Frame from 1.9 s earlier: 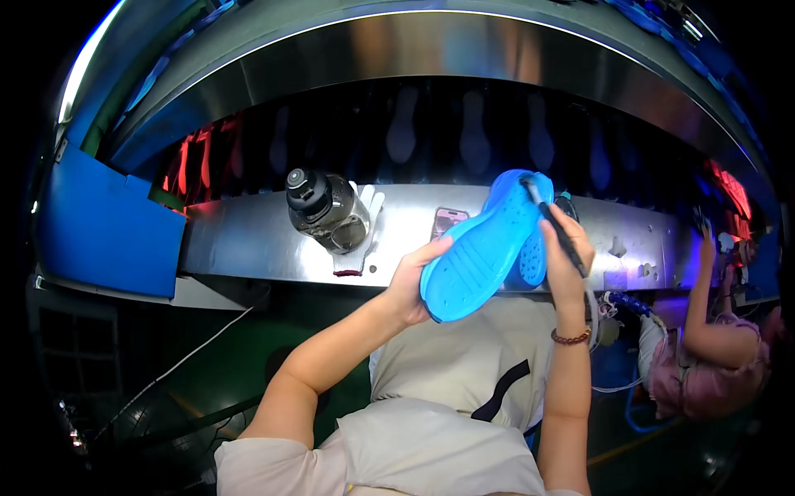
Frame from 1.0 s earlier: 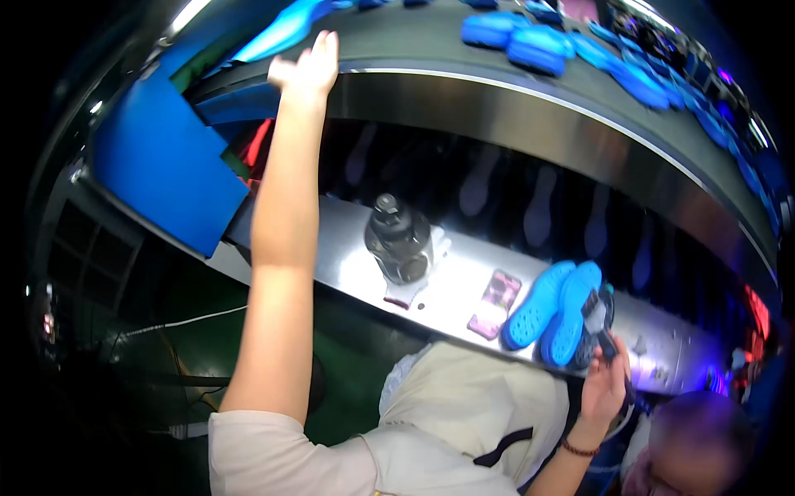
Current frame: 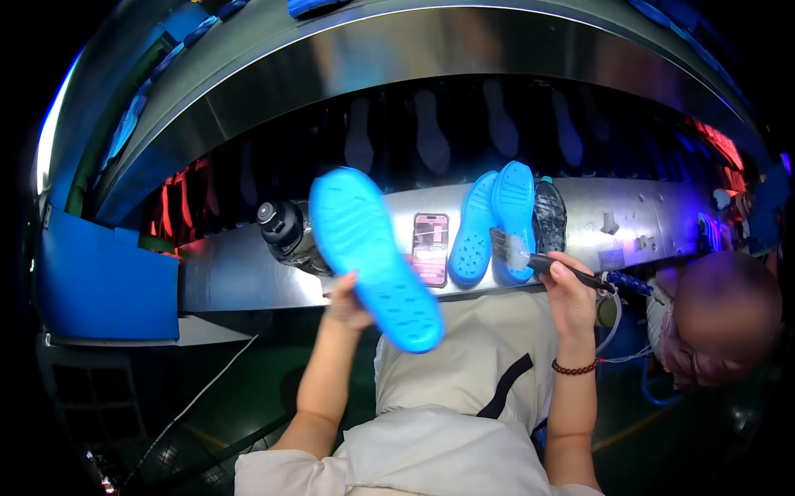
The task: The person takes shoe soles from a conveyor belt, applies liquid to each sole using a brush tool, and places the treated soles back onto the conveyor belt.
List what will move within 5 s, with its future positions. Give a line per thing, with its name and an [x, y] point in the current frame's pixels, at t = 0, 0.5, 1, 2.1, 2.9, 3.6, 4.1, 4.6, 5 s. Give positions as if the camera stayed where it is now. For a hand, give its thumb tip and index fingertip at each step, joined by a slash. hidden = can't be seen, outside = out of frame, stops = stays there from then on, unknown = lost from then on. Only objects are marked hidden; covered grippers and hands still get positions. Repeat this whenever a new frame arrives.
black-handled glue brush with tube: [547, 264] [490, 257] [508, 284] [521, 336] [525, 351] [531, 333] [528, 308] [523, 332] [510, 320]
blue shoe sole: [375, 258] [470, 273] [470, 282] [397, 214] [488, 297] [425, 255] [444, 273] [413, 236] [436, 190]
left hand: [329, 264]/[394, 241] [417, 249]/[477, 238] [415, 242]/[498, 251] [311, 217]/[420, 182] [462, 271]/[487, 281] [366, 219]/[434, 219] [380, 232]/[462, 222] [325, 199]/[428, 177] [377, 225]/[436, 198]
right hand: [557, 268]/[550, 252] [475, 258]/[475, 244] [501, 293]/[492, 275] [521, 348]/[517, 333] [519, 359]/[511, 350] [535, 340]/[531, 324] [507, 327]/[506, 306] [523, 349]/[519, 328] [504, 331]/[505, 311]

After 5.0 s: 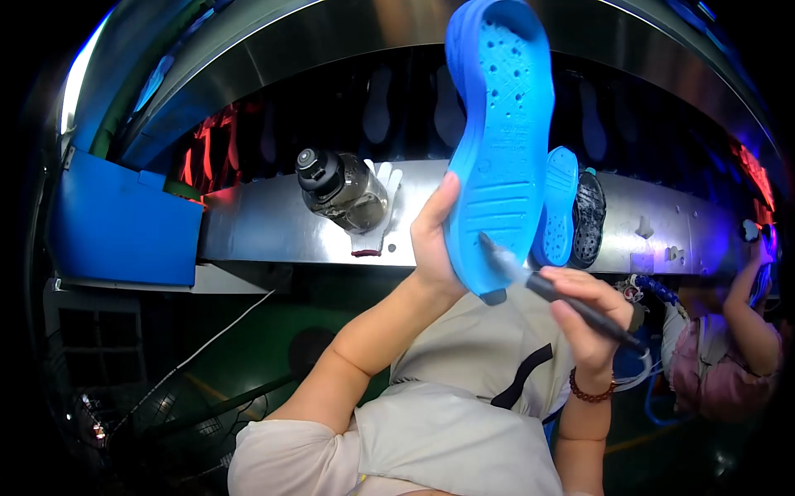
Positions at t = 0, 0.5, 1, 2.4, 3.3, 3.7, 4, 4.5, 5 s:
black-handled glue brush with tube: [559, 295] [537, 328] [551, 334] [597, 276] [598, 246] [593, 245] [593, 257] [607, 262] [621, 269]
blue shoe sole: [501, 149] [515, 146] [528, 268] [169, 54] stops
blue shoe sole: hidden hidden hidden outside hidden hidden hidden hidden [393, 145]
left hand: [438, 173]/[502, 156] [457, 141]/[521, 147] [517, 224]/[530, 249] [160, 79]/[180, 52] outside outside [452, 209]/[470, 187] outside [297, 187]/[414, 167]
right hand: [551, 307]/[556, 285] [533, 338]/[529, 323] [547, 339]/[536, 331] [618, 285]/[608, 267] [617, 249]/[603, 233] [583, 236]/[585, 221] [586, 247]/[592, 229] [608, 258]/[608, 239] [625, 276]/[627, 255]

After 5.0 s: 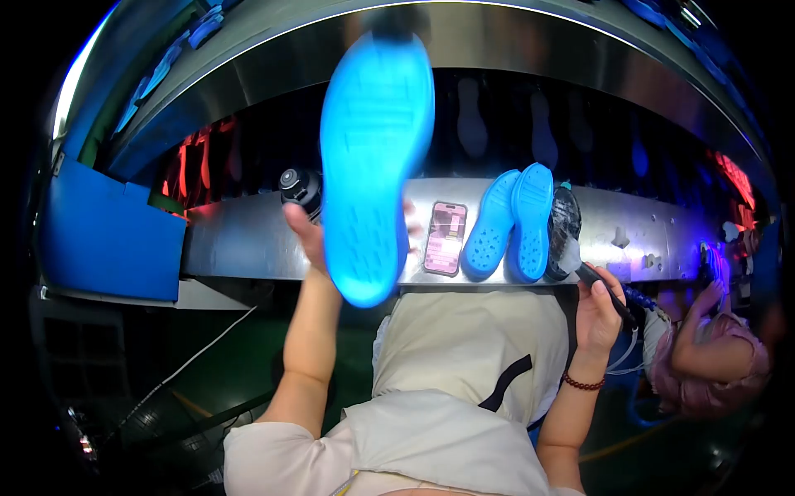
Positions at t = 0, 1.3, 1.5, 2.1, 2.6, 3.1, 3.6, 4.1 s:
black-handled glue brush with tube: [594, 280] [547, 319] [555, 297] [547, 337] [558, 323] [532, 337] [543, 352] [550, 339]
blue shoe sole: [373, 167] [527, 290] [522, 288] [459, 213] [446, 192] [542, 245] [497, 309] [480, 298]
left hand: [282, 209]/[393, 189] [477, 242]/[535, 259] [477, 238]/[537, 258] [392, 205]/[500, 201] [367, 182]/[478, 168] [492, 234]/[525, 252] [475, 276]/[492, 296] [435, 261]/[464, 280]
right hand: [598, 286]/[599, 266] [552, 326]/[545, 308] [559, 305]/[555, 287] [529, 352]/[528, 334] [540, 343]/[540, 325] [521, 346]/[515, 331] [538, 361]/[530, 353] [542, 350]/[539, 335]

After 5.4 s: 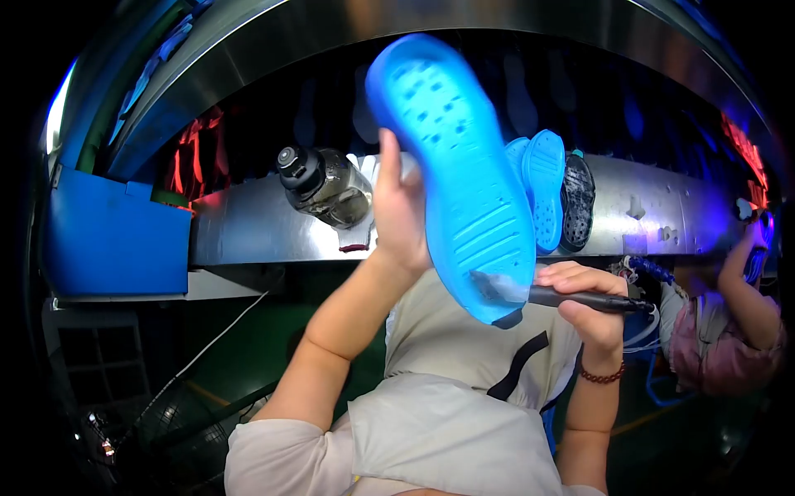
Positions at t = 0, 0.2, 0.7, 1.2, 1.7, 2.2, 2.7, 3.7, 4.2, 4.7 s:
black-handled glue brush with tube: [559, 296] [537, 303] [547, 298] [552, 333] [587, 296] [614, 270] [599, 266] hidden hidden hidden
blue shoe sole: [460, 180] [491, 151] [498, 135] [533, 247] [507, 243] [376, 137] hidden hidden hidden hidden
left hand: [368, 141]/[476, 133] [428, 184]/[491, 170] [418, 163]/[487, 152] [503, 199]/[522, 224] [481, 211]/[501, 233] [279, 165]/[363, 130] [419, 193]/[420, 152] unknown
right hand: [559, 311]/[557, 287] [531, 313]/[529, 289] [542, 308]/[540, 289] [549, 341]/[539, 331] [575, 317]/[567, 293] [629, 282]/[620, 255] [612, 266]/[602, 250] unknown

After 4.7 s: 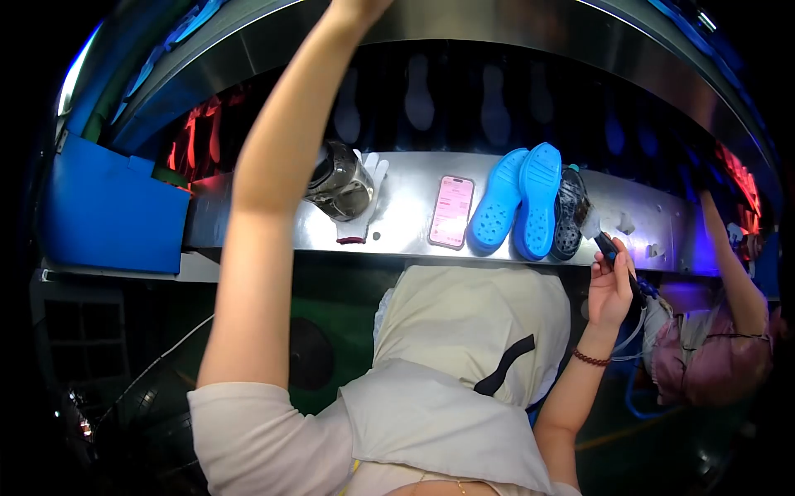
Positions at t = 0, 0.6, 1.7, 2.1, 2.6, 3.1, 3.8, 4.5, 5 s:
black-handled glue brush with tube: hidden [597, 267] [534, 249] [595, 262] [596, 285] [578, 311] [576, 301] [588, 286] [562, 312]
blue shoe sole: hidden [391, 206] [511, 263] [538, 279] [538, 268] [539, 253] [536, 208] [513, 170] [569, 194]

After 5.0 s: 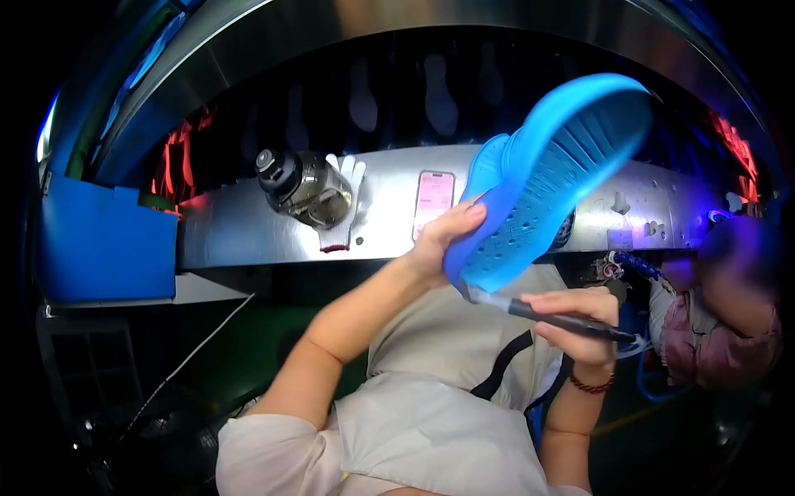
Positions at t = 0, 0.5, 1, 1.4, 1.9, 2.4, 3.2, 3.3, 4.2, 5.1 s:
black-handled glue brush with tube: [547, 317] [553, 347] [552, 322] [523, 257] [556, 345] [550, 353] [524, 320] [527, 322] [557, 348] [570, 324]
blue shoe sole: [547, 184] [506, 279] [469, 248] [471, 241] [506, 233] [490, 198] [497, 141] [500, 143] [506, 267] [463, 223]
left hand: [476, 202]/[522, 202] [493, 246]/[505, 265] [414, 198]/[452, 219] [416, 184]/[498, 193] [451, 180]/[536, 190] [428, 146]/[521, 154] [423, 171]/[490, 158] [415, 166]/[489, 153] [497, 224]/[506, 244] [370, 221]/[418, 209]
right hand: [543, 327]/[541, 307] [542, 348]/[536, 336] [545, 333]/[545, 315] [517, 275]/[517, 257] [545, 340]/[548, 317] [546, 347]/[550, 330] [519, 326]/[523, 301] [520, 327]/[525, 303] [546, 339]/[534, 330] [580, 331]/[574, 308]

